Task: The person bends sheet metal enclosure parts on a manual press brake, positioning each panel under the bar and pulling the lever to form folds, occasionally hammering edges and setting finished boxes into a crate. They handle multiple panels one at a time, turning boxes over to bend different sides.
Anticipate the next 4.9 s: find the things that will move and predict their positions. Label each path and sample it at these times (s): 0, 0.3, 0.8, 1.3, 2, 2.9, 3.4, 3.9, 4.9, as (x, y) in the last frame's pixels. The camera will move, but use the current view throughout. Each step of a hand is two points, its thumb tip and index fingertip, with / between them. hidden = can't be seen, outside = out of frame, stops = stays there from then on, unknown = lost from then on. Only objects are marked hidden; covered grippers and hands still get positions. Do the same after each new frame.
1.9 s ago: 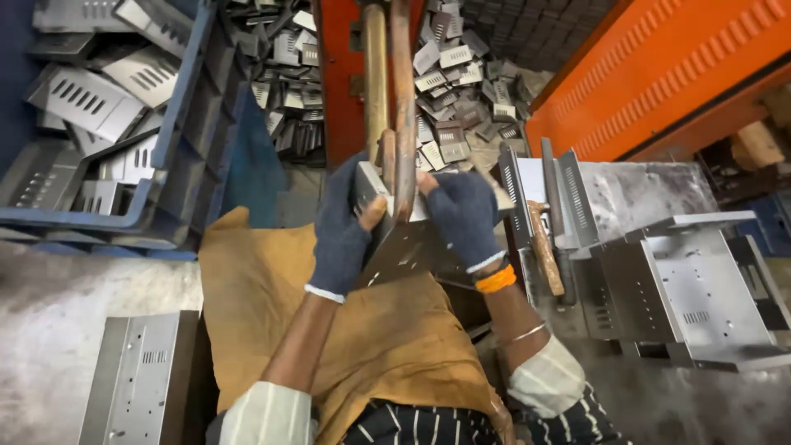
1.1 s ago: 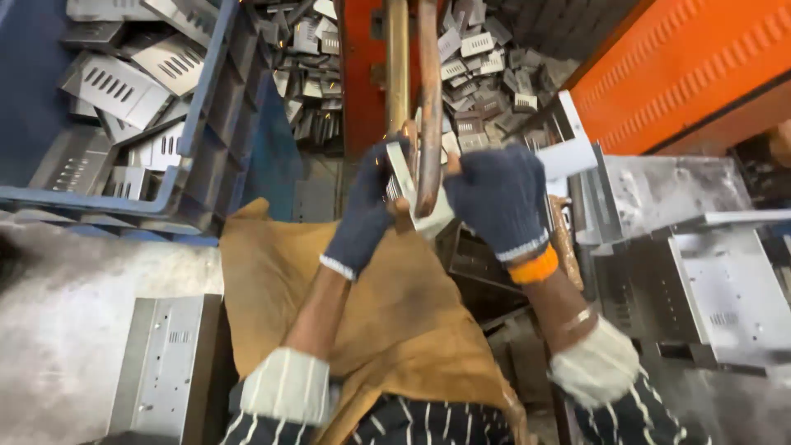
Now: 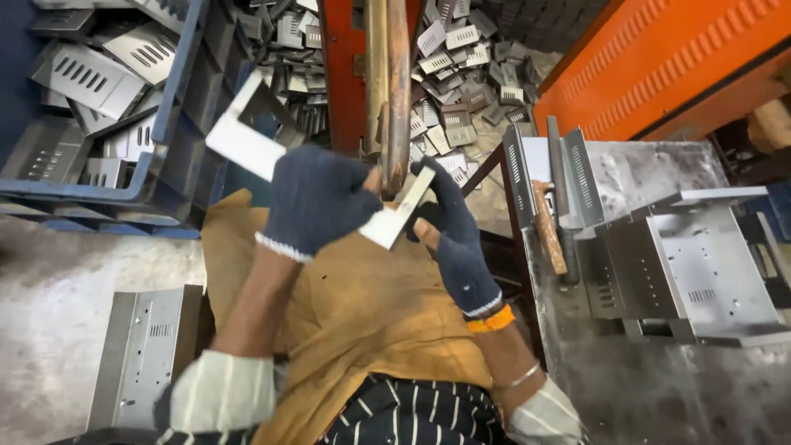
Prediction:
folded sheet metal enclosure with vented ends: (309, 173) (308, 137) (302, 129) (300, 130) (389, 254) outside (712, 277) stops
perforated sheet metal chassis: (146, 361) (146, 361) (146, 361) (146, 361) (146, 361) (146, 361) (146, 361) (126, 384) (219, 133)
small vented metal end panel: (87, 78) (87, 78) (87, 78) (87, 78) (87, 78) (87, 78) (87, 78) (87, 78) (107, 88)
left hand: (384, 177)/(365, 188) (377, 155)/(356, 163) (376, 165)/(357, 165) (379, 176)/(355, 172) (451, 259)/(427, 262) (630, 291)/(628, 280) (320, 252)/(318, 212) (147, 370)/(113, 365) (156, 114)/(157, 113)
right hand: (414, 222)/(425, 162) (390, 202)/(414, 142) (391, 207)/(414, 149) (410, 191)/(413, 141) (491, 211)/(459, 222) (729, 252)/(771, 240) (357, 245)/(354, 237) (188, 359)/(152, 328) (315, 230)/(349, 214)

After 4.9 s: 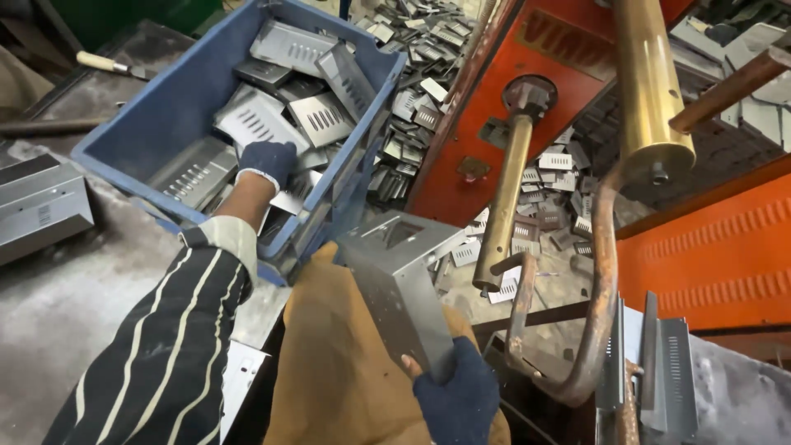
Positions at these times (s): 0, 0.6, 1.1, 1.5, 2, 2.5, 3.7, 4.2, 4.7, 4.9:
perforated sheet metal chassis: (402, 290) (408, 324) outside outside outside outside (717, 422) (705, 442) outside outside
small vented metal end panel: (260, 126) (269, 173) (337, 302) (428, 397) (496, 412) (504, 418) (526, 343) (530, 414) outside outside
left hand: (285, 157)/(285, 155) (242, 161)/(236, 151) (302, 308)/(346, 298) (439, 394)/(448, 353) (464, 344)/(472, 365) (500, 396)/(479, 336) (551, 400)/(491, 287) (483, 341)/(453, 280) (532, 389)/(544, 349) (529, 395)/(546, 363)
right hand: (403, 358)/(441, 351) (409, 376)/(448, 372) outside outside/(654, 420) outside/(580, 432) outside/(594, 435) (608, 392)/(597, 360) (634, 439)/(621, 383) (686, 419)/(659, 367) (691, 426)/(674, 369)

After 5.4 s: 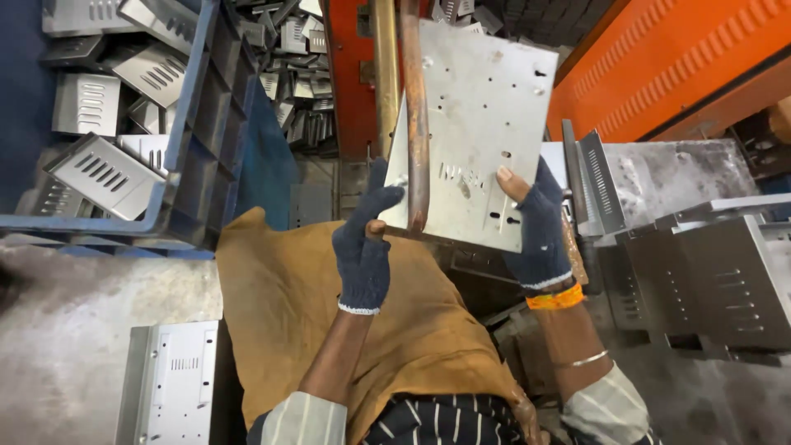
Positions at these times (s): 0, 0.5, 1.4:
perforated sheet metal chassis: (472, 133) (462, 111) (420, 123)
left hand: (379, 217)/(397, 198) (423, 220)/(398, 165) (362, 230)/(344, 178)
right hand: (506, 174)/(500, 133) (512, 139)/(499, 119) (466, 142)/(454, 117)

